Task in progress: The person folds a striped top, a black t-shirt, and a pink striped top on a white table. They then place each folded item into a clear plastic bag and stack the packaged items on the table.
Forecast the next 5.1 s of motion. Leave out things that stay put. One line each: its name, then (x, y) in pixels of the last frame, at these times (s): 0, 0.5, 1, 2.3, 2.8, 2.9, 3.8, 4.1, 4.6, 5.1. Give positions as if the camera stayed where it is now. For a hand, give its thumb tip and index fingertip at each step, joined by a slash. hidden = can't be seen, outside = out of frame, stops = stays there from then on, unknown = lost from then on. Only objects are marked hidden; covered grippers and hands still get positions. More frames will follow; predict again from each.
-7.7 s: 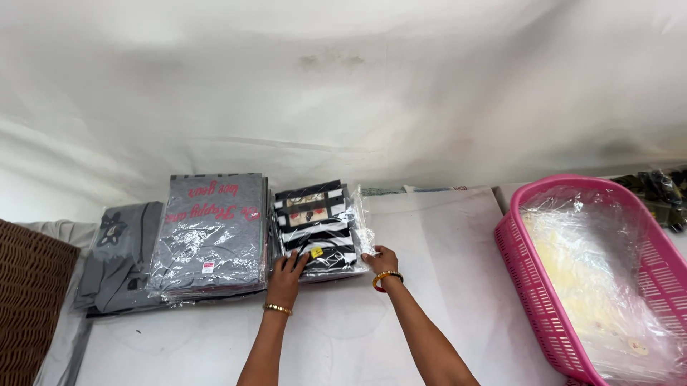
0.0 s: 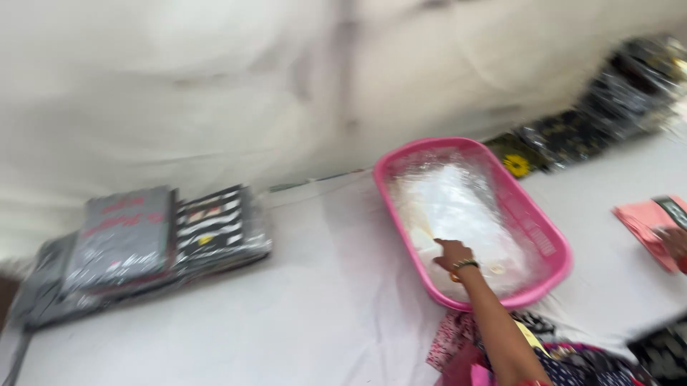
black t-shirt with donut print: hidden outside outside (278, 303) (253, 305) (248, 329) (286, 300) (285, 304) (274, 319) (282, 324)
right hand: (436, 263)/(433, 241) (323, 314)/(316, 312) (292, 345)/(284, 343) (369, 282)/(349, 267) (373, 294)/(366, 285) (379, 309)/(373, 300) (336, 372)/(340, 342) (351, 352)/(349, 345) (361, 352)/(360, 345) (359, 348)/(360, 344)

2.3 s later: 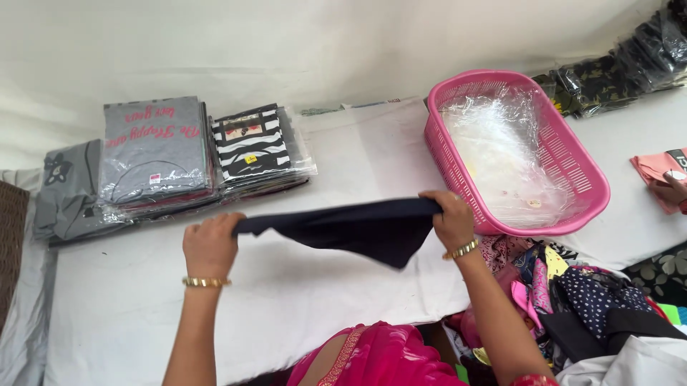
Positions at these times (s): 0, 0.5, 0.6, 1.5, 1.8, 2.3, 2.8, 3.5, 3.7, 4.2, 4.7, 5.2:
black t-shirt with donut print: (349, 227) (328, 228) (327, 248) (327, 235) (327, 238) (326, 248) (324, 256) (325, 260) (323, 273) (325, 279) (320, 273) (327, 275)
left hand: (230, 229)/(244, 216) (209, 248)/(219, 232) (211, 273)/(221, 253) (259, 274)/(242, 255) (261, 265)/(259, 253) (241, 295)/(238, 295) (252, 294)/(253, 296) (247, 305)/(240, 275) (248, 329)/(249, 302) (253, 311)/(256, 297) (276, 316)/(269, 288) (257, 246)/(243, 228)
right hand: (441, 208)/(423, 193) (442, 219)/(437, 211) (447, 232)/(443, 224) (383, 295)/(386, 270) (395, 278)/(392, 273) (412, 276)/(410, 270) (401, 275)/(401, 272) (411, 279)/(415, 263) (412, 290)/(412, 277) (402, 288)/(406, 274) (372, 291)/(374, 264) (381, 224)/(378, 211)

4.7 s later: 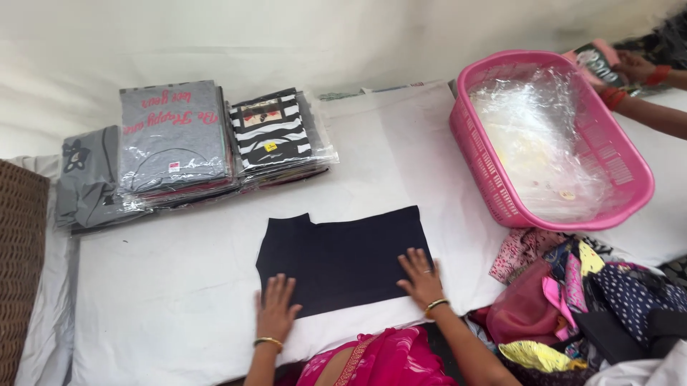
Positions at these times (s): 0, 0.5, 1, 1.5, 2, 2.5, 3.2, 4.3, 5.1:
black t-shirt with donut print: (343, 262) (350, 264) (352, 271) (350, 273) (349, 274) (344, 254) (335, 263) (298, 259) (334, 216)
left hand: (301, 305)/(294, 277) (279, 234)/(265, 215) (272, 247)/(276, 242) (267, 260)/(271, 253) (273, 261)/(264, 259) (311, 254)/(304, 230) (415, 296)/(418, 269) (275, 299)/(260, 294) (300, 232)/(296, 224)
right hand: (396, 282)/(399, 255) (407, 215)/(404, 201) (413, 223)/(411, 223) (419, 227)/(415, 221) (415, 238)/(419, 232) (399, 220)/(401, 209) (398, 216)/(391, 204) (259, 238)/(247, 229) (361, 197)/(361, 190)

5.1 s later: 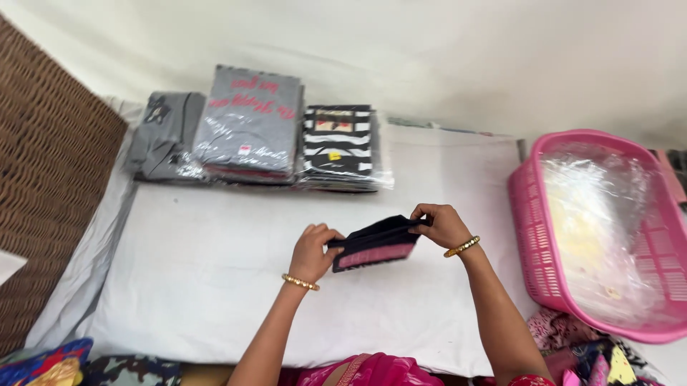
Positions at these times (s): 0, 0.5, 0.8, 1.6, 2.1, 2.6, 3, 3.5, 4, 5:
black t-shirt with donut print: (376, 242) (372, 268) (371, 274) (380, 268) stops
left hand: (341, 251)/(340, 242) (335, 328)/(351, 317) (349, 308)/(355, 300) (365, 330)/(369, 320) (384, 335)/(388, 325) (407, 329)/(412, 321) (390, 336)/(394, 325) (392, 338)/(395, 327) (399, 338)/(402, 327) (393, 342)/(397, 328)
right hand: (410, 234)/(412, 226) (422, 320)/(412, 310) (386, 320)/(382, 292) (542, 277)/(575, 259) (585, 253)/(582, 256) (569, 231)/(580, 221) (573, 255)/(609, 256) (650, 243)/(663, 241) (664, 264)/(686, 248) (566, 262)/(583, 229)

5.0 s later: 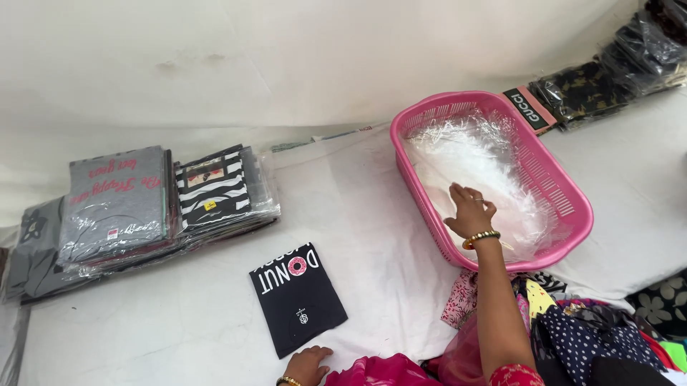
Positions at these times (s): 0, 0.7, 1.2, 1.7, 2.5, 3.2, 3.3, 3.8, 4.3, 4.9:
black t-shirt with donut print: (298, 298) (298, 298) (298, 298) (298, 298) (298, 298) (286, 314) (282, 322) (280, 325) (290, 310) (419, 277)
clear plastic bag: hidden (320, 256) (307, 262) (210, 330) (140, 349) stops
clear plastic bag: hidden (342, 254) (333, 266) (323, 262) (330, 251) stops
left hand: (328, 369)/(331, 352) (319, 324)/(310, 303) (296, 305)/(300, 306) (163, 371)/(169, 371) (276, 339)/(264, 322) (284, 345)/(281, 330) (277, 355)/(276, 341) (270, 357)/(263, 346) (314, 342)/(285, 311) (357, 318)/(356, 299)
right hand: (446, 226)/(449, 191) (294, 321)/(279, 294) (368, 320)/(352, 287) (361, 301)/(359, 298) (312, 352)/(311, 348) (313, 329)/(317, 308) (314, 328)/(320, 303) (300, 329)/(306, 313) (302, 332)/(298, 316) (417, 294)/(421, 284)

